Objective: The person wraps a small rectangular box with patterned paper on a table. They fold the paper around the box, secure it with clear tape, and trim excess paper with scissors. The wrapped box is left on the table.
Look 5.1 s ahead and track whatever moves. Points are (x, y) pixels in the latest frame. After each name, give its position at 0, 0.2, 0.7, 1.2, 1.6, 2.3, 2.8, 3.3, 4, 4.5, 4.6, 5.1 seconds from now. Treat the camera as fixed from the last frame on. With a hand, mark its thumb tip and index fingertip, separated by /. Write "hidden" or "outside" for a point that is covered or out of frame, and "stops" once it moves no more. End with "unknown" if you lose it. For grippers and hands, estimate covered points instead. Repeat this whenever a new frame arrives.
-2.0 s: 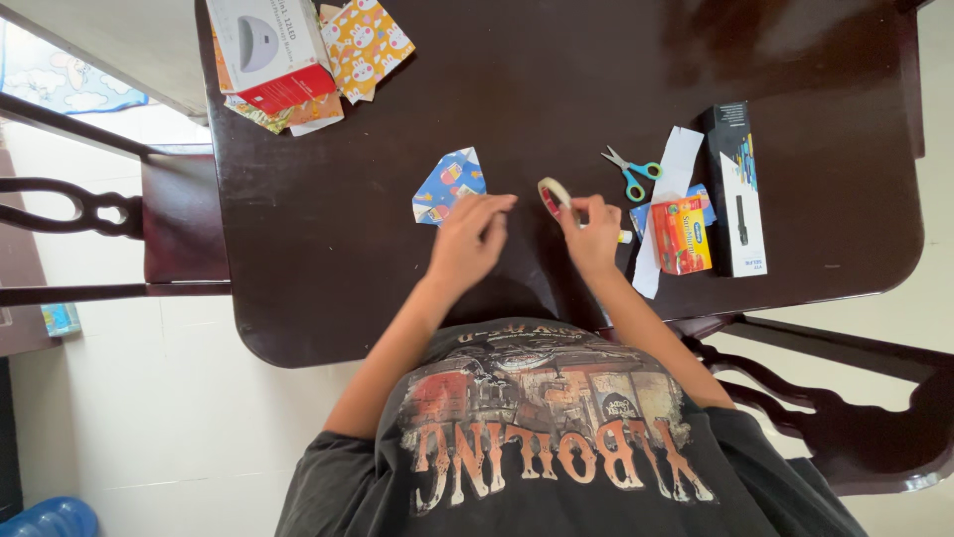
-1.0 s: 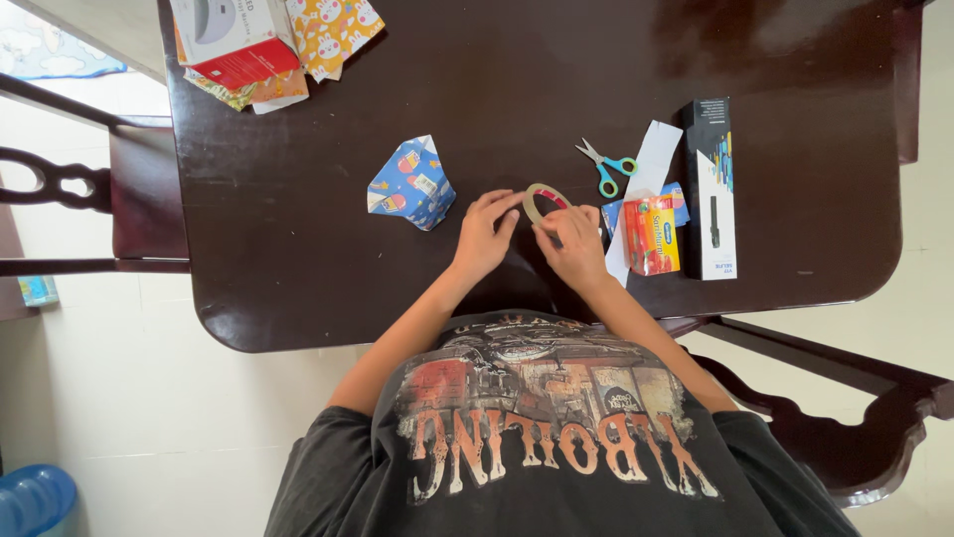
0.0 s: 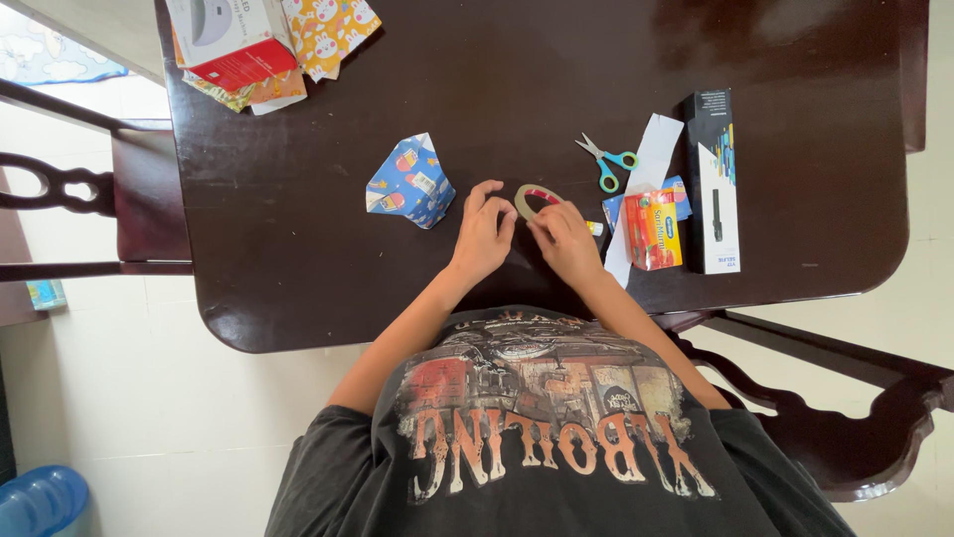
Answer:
roll of clear tape: (540, 206) (534, 206) (521, 216) (521, 210) (521, 211) (519, 197) (517, 198) (509, 212) (503, 216) (522, 221) (528, 219) (551, 198)
teal-handled scissors: (605, 160) (605, 160) (605, 160) (597, 160) (597, 155) (516, 244) (515, 235) (562, 176) stops
left hand: (513, 217)/(510, 213) (513, 215)/(513, 213) (500, 218)/(504, 224) (490, 211)/(493, 221) (488, 209)/(488, 217) (484, 200)/(485, 204) (485, 202)/(485, 207) (487, 206)/(491, 209) (493, 210)/(500, 207) (505, 218)/(491, 179) (509, 216)/(494, 175) (396, 208)/(406, 192)
right hand: (528, 227)/(538, 223) (531, 224)/(538, 217) (519, 224)/(523, 204) (606, 177)/(614, 159) (605, 177)/(613, 155) (548, 243)/(523, 253) (546, 236)/(524, 241) (568, 200)/(576, 178) (522, 205)/(519, 197) (542, 221)/(549, 170) (539, 224)/(543, 177) (561, 175)/(592, 139)

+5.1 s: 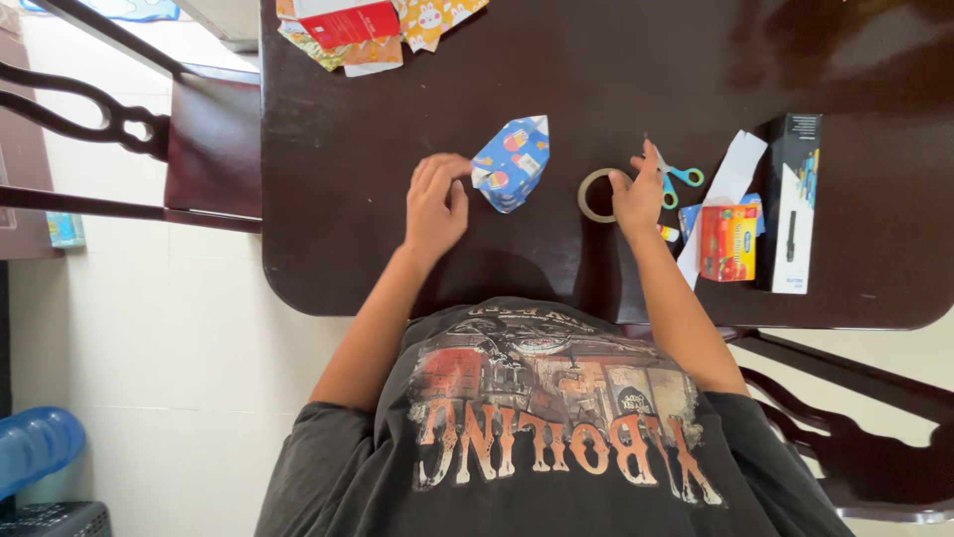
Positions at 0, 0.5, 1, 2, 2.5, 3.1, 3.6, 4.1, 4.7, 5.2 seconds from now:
box wrapped in blue patterned paper: (511, 164) (518, 160) (501, 158) (488, 159) (492, 165) (491, 170) (489, 170) (491, 170) (496, 172) (500, 173)
left hand: (456, 184)/(469, 169) (490, 197)/(503, 182) (502, 213)/(504, 200) (492, 185)/(488, 127) (491, 194)/(482, 140) (497, 198)/(483, 138) (500, 198)/(484, 139) stops
right hand: (614, 173)/(651, 141) (517, 203)/(529, 181) (516, 210)/(530, 193) (505, 190)/(541, 158) (508, 190)/(550, 151) (517, 182)/(528, 159) (505, 189)/(512, 181) (503, 194)/(513, 186) (506, 196)/(524, 168) (503, 172)/(529, 145)

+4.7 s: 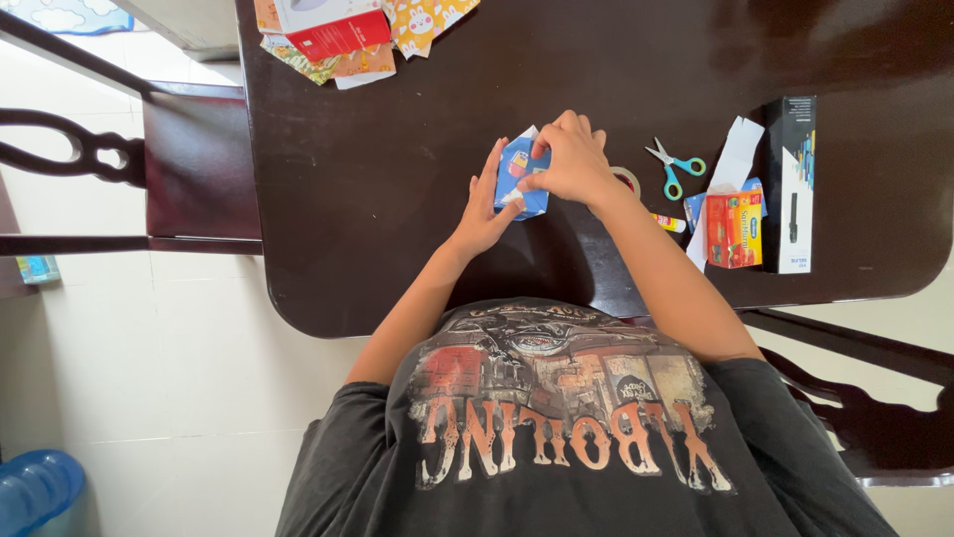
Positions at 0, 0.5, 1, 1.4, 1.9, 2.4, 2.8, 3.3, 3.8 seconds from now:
roll of clear tape: (616, 191) (616, 191) (616, 191) (605, 191) (595, 211) (587, 209) (591, 209) (588, 206) (583, 212)
box wrapped in blue patterned paper: (522, 175) (524, 175) (510, 169) (501, 168) (477, 167) stops
left hand: (520, 205)/(499, 143) (518, 204)/(498, 143) (502, 190)/(480, 142) (467, 174)/(476, 131) (538, 208)/(550, 182) (544, 221)/(562, 200) (551, 221)/(558, 210) (548, 213)/(548, 173) (546, 221)/(556, 186)
right hand: (524, 195)/(540, 166) (519, 171)/(544, 142) (621, 157)/(628, 150) (587, 218)/(587, 211) (613, 209)/(596, 210) (604, 207)/(585, 206) (599, 209)/(581, 207) (600, 206)/(577, 202) (593, 209)/(578, 199)

